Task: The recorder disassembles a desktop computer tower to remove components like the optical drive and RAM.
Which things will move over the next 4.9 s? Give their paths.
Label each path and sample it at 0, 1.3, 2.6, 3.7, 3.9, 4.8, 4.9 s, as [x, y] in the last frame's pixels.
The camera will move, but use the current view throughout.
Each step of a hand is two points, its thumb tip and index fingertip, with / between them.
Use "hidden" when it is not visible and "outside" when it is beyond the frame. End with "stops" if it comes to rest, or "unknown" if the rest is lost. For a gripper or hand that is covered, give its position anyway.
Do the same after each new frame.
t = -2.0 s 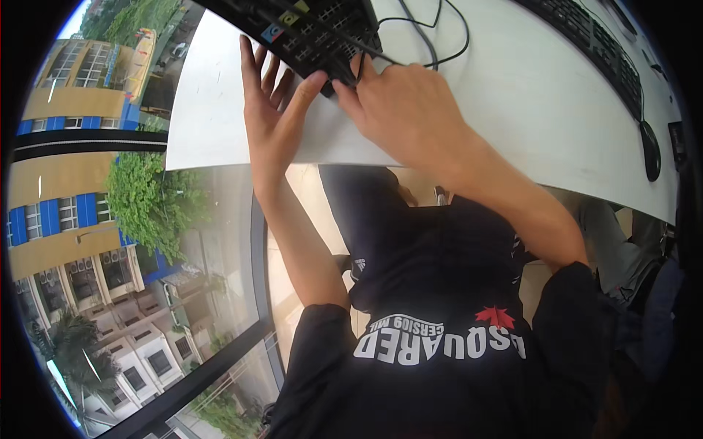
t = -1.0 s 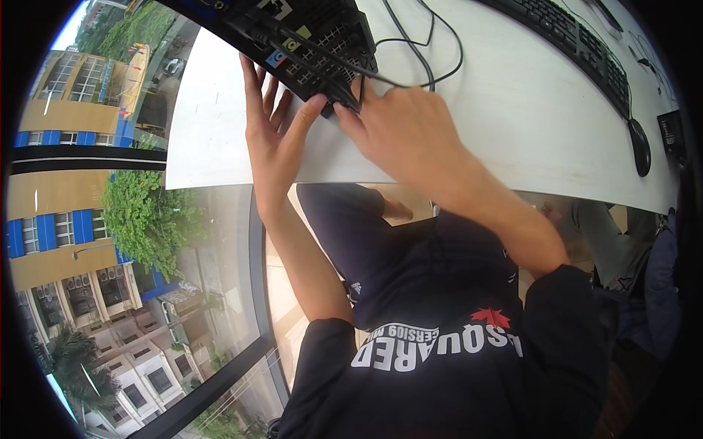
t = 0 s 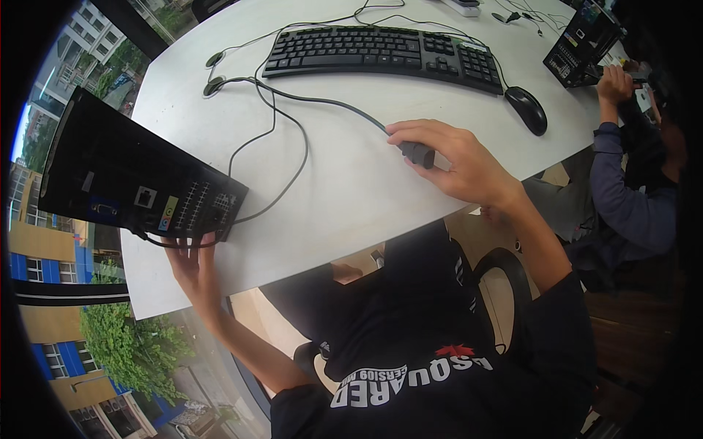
black desktop computer tower: [137, 176] hidden [148, 147] [168, 147] [154, 159] [140, 164] [140, 163]
black power cable: [341, 106] [278, 94] stops
thin black USB cables: [275, 198] [270, 108] [265, 183] [328, 152] [386, 129] [353, 152] [353, 152]
right hand: [420, 167]/[397, 140] [197, 228]/[208, 219] [195, 246]/[195, 212] [304, 112]/[349, 100] [355, 44]/[355, 41] [354, 91]/[354, 74] [347, 110]/[340, 92]

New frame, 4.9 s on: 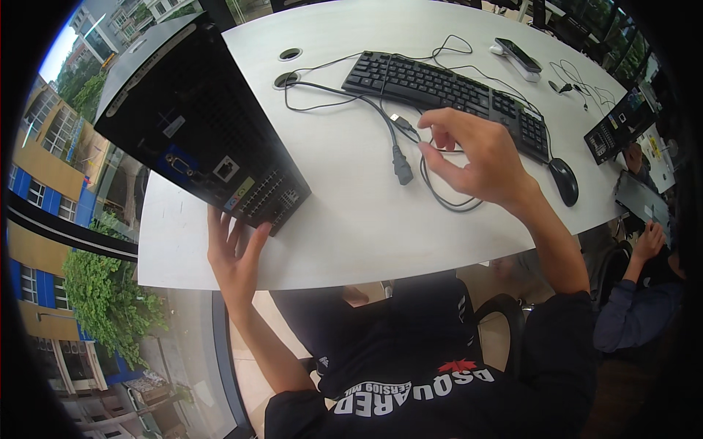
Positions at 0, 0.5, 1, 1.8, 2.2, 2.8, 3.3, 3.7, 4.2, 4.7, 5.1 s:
black desktop computer tower: [200, 130] [209, 141] [222, 152] [241, 160] [227, 129] [183, 111] [182, 93] [141, 137] [139, 158] [145, 158] [148, 146]
computer case side panel: hidden hidden hidden hidden hidden hidden hidden [182, 117] [160, 163] [164, 164] [164, 155]
left hand: [264, 225]/[220, 193] [268, 226]/[217, 193] [268, 222]/[215, 188] [274, 219]/[218, 182] [271, 228]/[216, 188] [251, 134]/[123, 163] [269, 112]/[141, 146] [186, 141]/[94, 166] [154, 203]/[94, 207] [137, 188]/[94, 207] [137, 232]/[94, 241]
right hand: [428, 146]/[429, 129] [444, 312]/[431, 348] [465, 323]/[475, 362] [464, 311]/[487, 365] [361, 183]/[354, 146] outside outside outside [215, 15]/[211, 28] [222, 20]/[226, 25] [204, 36]/[235, 22]

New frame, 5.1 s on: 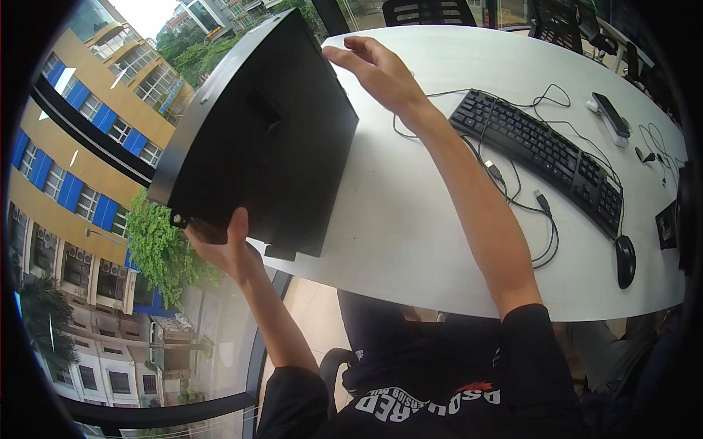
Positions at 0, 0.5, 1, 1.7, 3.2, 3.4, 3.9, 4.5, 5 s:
black desktop computer tower: [261, 137] [270, 134] [268, 137] [270, 139] [282, 129] [274, 123] stops
computer case side panel: [275, 148] [283, 145] [275, 144] [273, 144] [289, 133] [281, 127] [287, 131] stops
left hand: [236, 207]/[189, 201] [239, 198]/[195, 187] [224, 190]/[187, 180] [201, 176]/[196, 153] [183, 185]/[190, 178] [193, 166]/[155, 175] [235, 126]/[198, 105] [235, 134]/[201, 104] [236, 142]/[200, 104]
right hand: [326, 56]/[353, 41] [327, 69]/[362, 55] [311, 57]/[323, 69] [305, 47]/[351, 42] [324, 75]/[356, 61] [329, 35]/[357, 25] [317, 35]/[320, 23] [314, 58]/[321, 25] [330, 59]/[330, 20]

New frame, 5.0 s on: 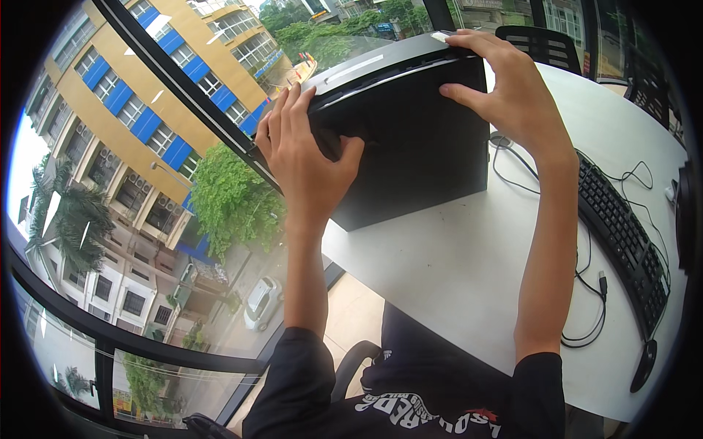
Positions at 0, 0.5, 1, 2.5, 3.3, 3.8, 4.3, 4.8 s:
black desktop computer tower: [387, 126] [382, 144] stops
computer case side panel: [395, 148] [388, 173] [400, 259] [425, 274] [431, 277] [434, 281] [438, 289] [440, 284]
orange SATA cable: hidden hidden [344, 179] [344, 179] [344, 179] [334, 180] [342, 175] [351, 276]
left hand: [340, 138]/[311, 90] [351, 172]/[312, 122] [377, 294]/[373, 240] [412, 346]/[415, 300] [369, 227]/[352, 205] [335, 182]/[328, 187] [328, 188]/[327, 187] [337, 260]/[343, 261]
right hand: [453, 83]/[459, 42] [442, 155]/[422, 87] [454, 272]/[437, 229] [443, 348]/[445, 293] [438, 345]/[445, 291] [428, 341]/[439, 295] [424, 349]/[434, 299] [424, 346]/[433, 296]

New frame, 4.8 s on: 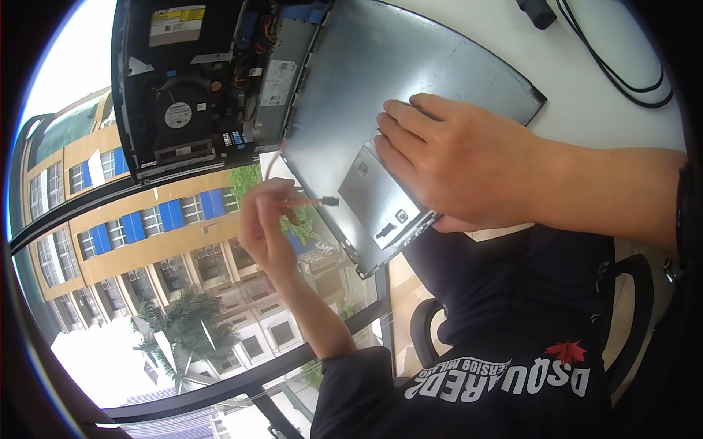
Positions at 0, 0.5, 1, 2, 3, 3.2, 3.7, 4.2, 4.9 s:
orange SATA cable: [288, 198] [312, 194] [340, 215] [286, 152] [288, 102] [273, 124] stops
left hand: [257, 197]/[275, 188] [308, 207]/[287, 185] [350, 227]/[337, 220] [298, 193]/[292, 181] [321, 103]/[291, 78] [219, 76]/[213, 71] [180, 64]/[188, 67] [182, 71]/[189, 71] [182, 54]/[191, 64]
right hand: [446, 213]/[398, 144] [451, 207]/[403, 135] [397, 198]/[363, 147] [457, 295]/[462, 281] [523, 252]/[528, 240] [525, 253]/[531, 239] [487, 270]/[480, 246] [490, 271]/[484, 245] [396, 291]/[401, 257]

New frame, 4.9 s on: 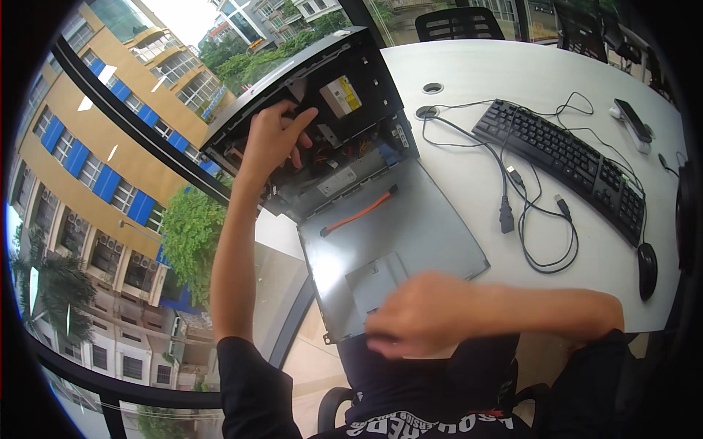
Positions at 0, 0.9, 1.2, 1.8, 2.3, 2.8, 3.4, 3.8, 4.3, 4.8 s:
black desktop computer tower: [321, 121] [311, 126] [310, 126] [280, 145] stops
slim optical drive: [344, 99] [339, 102] [337, 111] [330, 139] [359, 189] [366, 203] [337, 243] [344, 246] [353, 230] [334, 239]
left hand: [312, 112]/[299, 118] [309, 118]/[299, 128] [306, 127]/[297, 136] [281, 184]/[271, 177] [304, 211]/[330, 210] [331, 226]/[340, 226] [309, 237]/[306, 233] [331, 235]/[327, 222] [328, 245]/[322, 235] [318, 260]/[303, 248]
right hand: [380, 340]/[386, 322] [384, 132]/[403, 119] [388, 130]/[407, 114] [358, 102]/[373, 111] [395, 178]/[400, 165] [401, 196]/[405, 179] [387, 257]/[379, 259] [383, 262]/[367, 259] [399, 215]/[390, 198] [388, 240]/[387, 219]

